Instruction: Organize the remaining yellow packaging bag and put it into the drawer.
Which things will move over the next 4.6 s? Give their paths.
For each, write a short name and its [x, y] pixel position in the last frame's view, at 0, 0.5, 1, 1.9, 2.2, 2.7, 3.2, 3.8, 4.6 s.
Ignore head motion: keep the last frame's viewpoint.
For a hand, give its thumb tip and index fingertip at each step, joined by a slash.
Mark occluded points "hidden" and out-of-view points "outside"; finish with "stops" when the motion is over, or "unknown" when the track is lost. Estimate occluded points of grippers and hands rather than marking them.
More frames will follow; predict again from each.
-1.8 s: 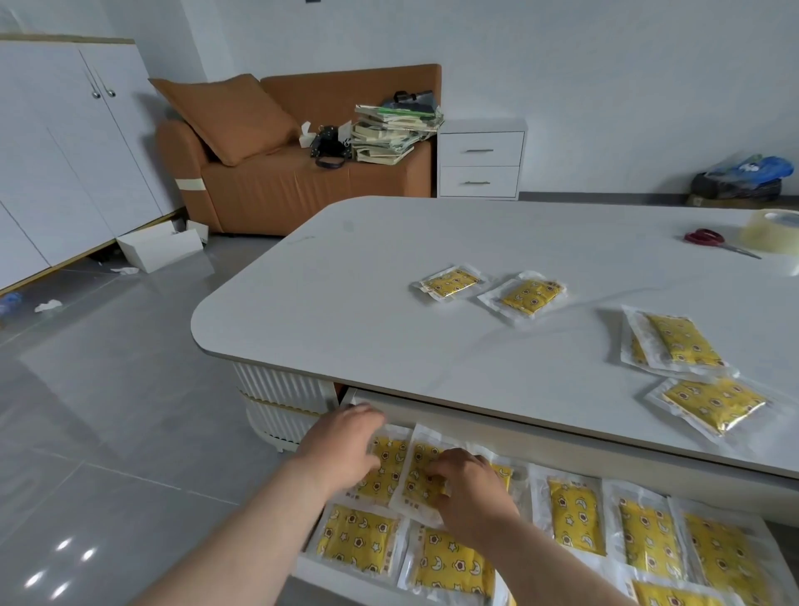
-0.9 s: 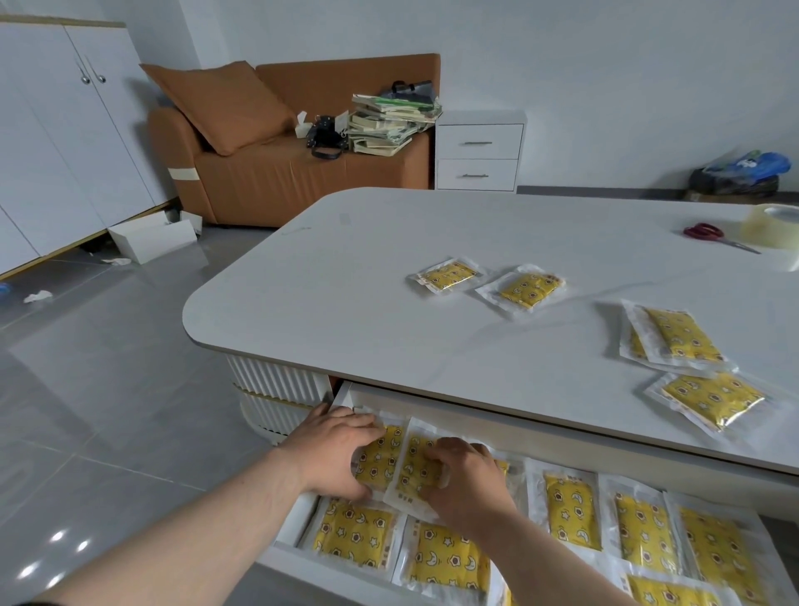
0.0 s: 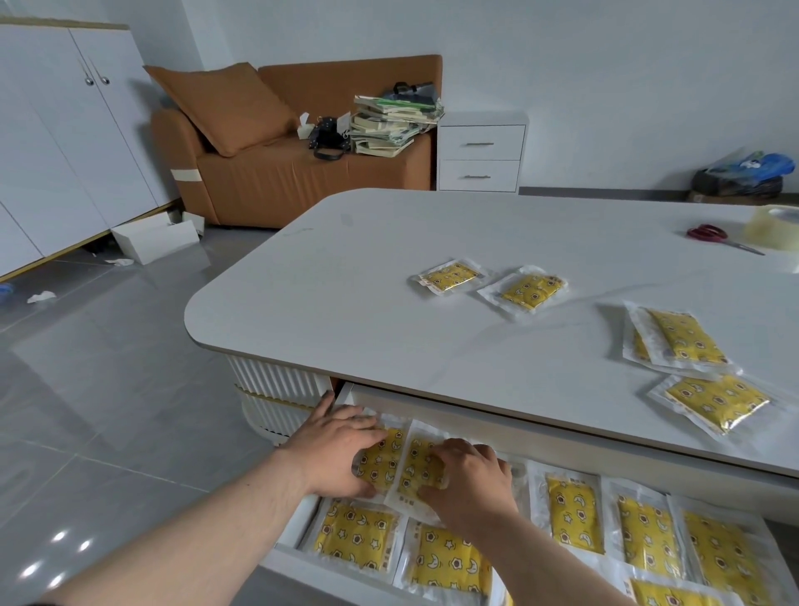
yellow patterned packet: [380, 459] [376, 485] stops
yellow patterned packet: [532, 290] [532, 290] [532, 290] [536, 300] [526, 317] [526, 331] [518, 321] [523, 288] [545, 276]
yellow patterned packet: hidden hidden hidden [573, 268] [573, 268] [573, 268] [573, 268] [580, 288] [593, 294]
yellow patterned packet: [685, 337] [685, 337] [685, 337] [685, 337] [681, 333] [678, 333] [703, 301] [704, 294] [747, 299]
left hand: [382, 492]/[390, 422] [436, 425]/[437, 416] [558, 334]/[550, 320] [542, 301]/[530, 311] [544, 314]/[504, 293] [553, 319]/[511, 290] [539, 318]/[504, 285] [538, 284]/[512, 277] [562, 273]/[553, 262]
right hand: [417, 478]/[427, 439] [568, 441]/[552, 430] [746, 362]/[728, 349] [703, 330]/[697, 313] [703, 330]/[704, 318] [668, 326]/[719, 343] [698, 308]/[701, 304] [694, 298]/[697, 294] [738, 302]/[745, 300]

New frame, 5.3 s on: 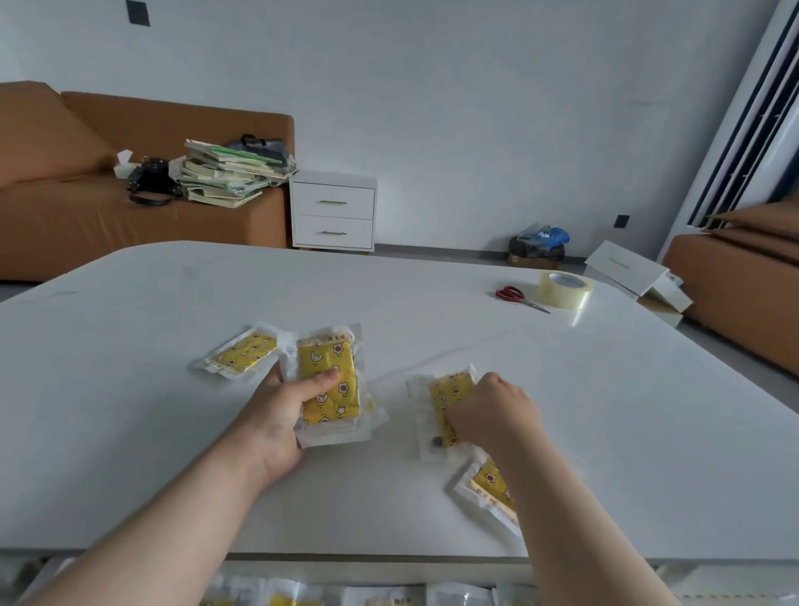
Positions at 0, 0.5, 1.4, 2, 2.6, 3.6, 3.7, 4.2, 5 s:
yellow patterned packet: [328, 380] [324, 377] [321, 374] [278, 509] outside outside outside outside outside
yellow patterned packet: [453, 405] [442, 403] [450, 376] [532, 484] outside outside outside outside outside
left hand: [341, 377]/[338, 353] [336, 378]/[340, 361] [332, 372]/[334, 351] [277, 499]/[286, 453] outside outside/[247, 582] outside/[250, 595] outside outside
right hand: [470, 411]/[479, 401] [451, 412]/[458, 389] [440, 382]/[437, 354] [547, 507]/[509, 457] outside outside outside outside outside

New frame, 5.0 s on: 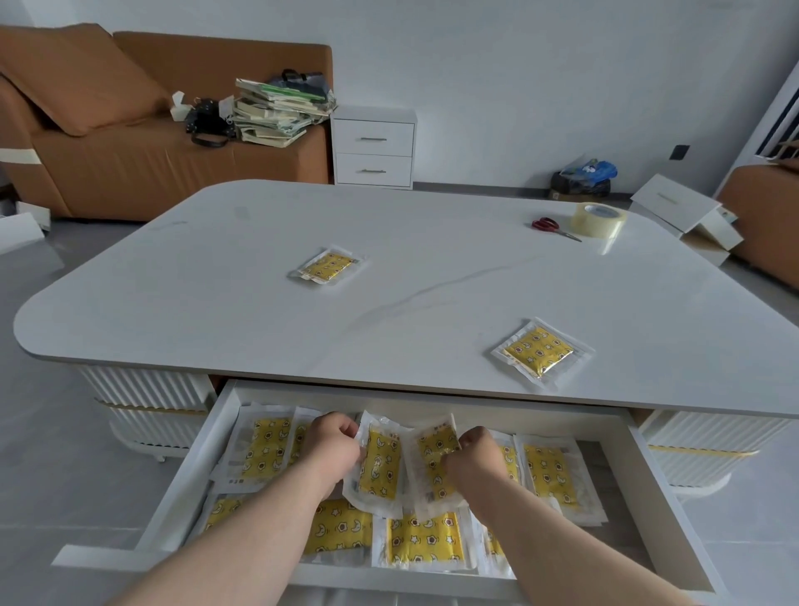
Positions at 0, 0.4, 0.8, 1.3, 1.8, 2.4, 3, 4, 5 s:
left hand: [356, 453]/[358, 436] [344, 451]/[345, 440] [368, 432]/[363, 412] [370, 495]/[389, 437] [377, 483]/[386, 425] [370, 463]/[385, 424] [378, 465]/[386, 420] [372, 473]/[380, 418] [420, 376]/[410, 395]
right hand: [456, 460]/[459, 442] [463, 463]/[467, 446] [444, 461]/[439, 424] [446, 501]/[428, 450] [429, 488]/[425, 445] [435, 464]/[430, 431] [432, 470]/[435, 442] [436, 471]/[440, 426] [477, 424]/[467, 433]

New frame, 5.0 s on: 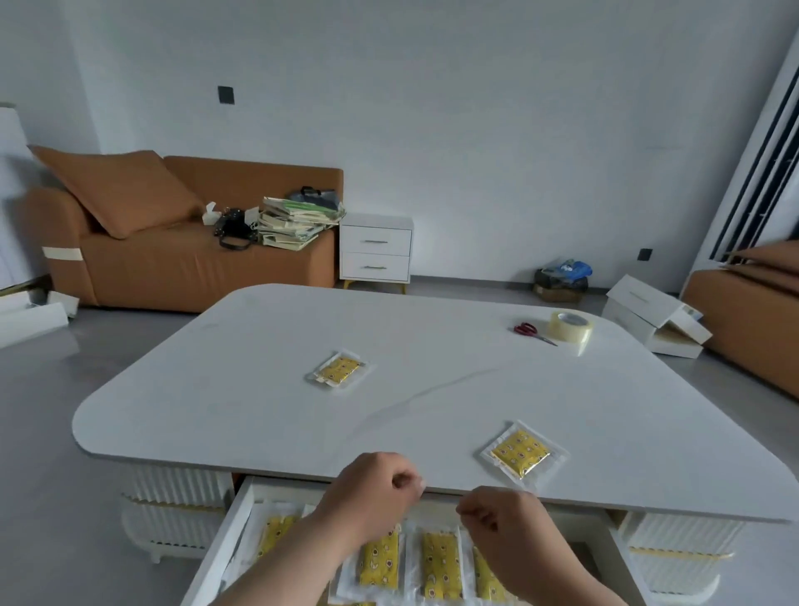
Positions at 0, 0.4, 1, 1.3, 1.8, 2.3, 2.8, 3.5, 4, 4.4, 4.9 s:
yellow patterned packet: [338, 370] [344, 369] [341, 367] [337, 370] [366, 378] [439, 520] [448, 571] [477, 579] [484, 576] stops
yellow patterned packet: [519, 452] [516, 452] [506, 448] [511, 450] [520, 433] [549, 544] [551, 566] [538, 572] [542, 577] stops
left hand: [419, 478]/[411, 496] [338, 364]/[331, 375] [349, 374]/[322, 370] [344, 384]/[329, 377] [367, 386]/[365, 377] [451, 548]/[430, 527] [454, 596]/[437, 582] [474, 589]/[463, 589] [483, 581]/[465, 571] [492, 569]/[472, 564] [493, 584]/[502, 555]
right hand: [466, 522]/[457, 531] [527, 438]/[548, 458] [491, 441]/[527, 448] [490, 450]/[528, 444] [522, 444]/[527, 435] [567, 569]/[566, 556] [566, 581]/[567, 570] [552, 577]/[560, 569] [556, 582]/[562, 577] [559, 580]/[564, 575] [561, 588]/[567, 582]

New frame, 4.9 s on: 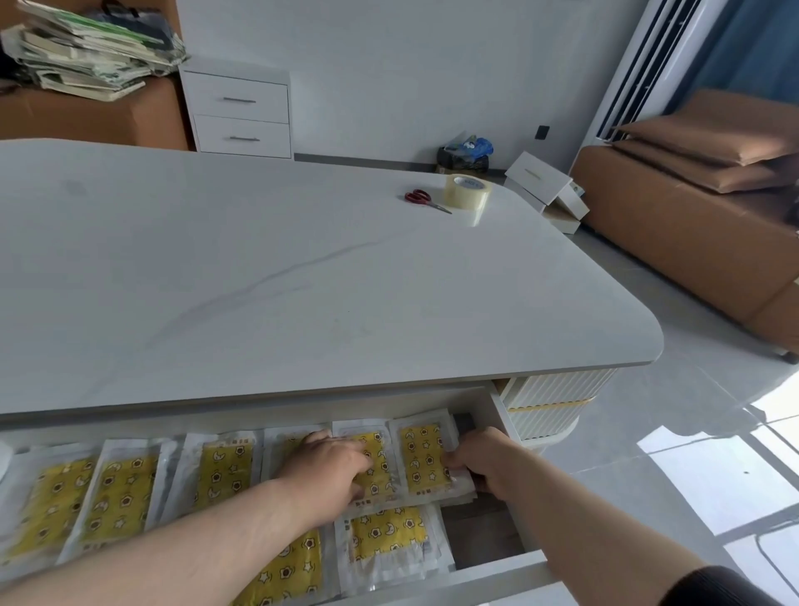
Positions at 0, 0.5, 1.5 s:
left hand: [368, 479]/[381, 446] [374, 485]/[379, 424] [368, 485]/[359, 422]
right hand: [444, 461]/[450, 455] [426, 480]/[414, 438] [426, 460]/[415, 421]

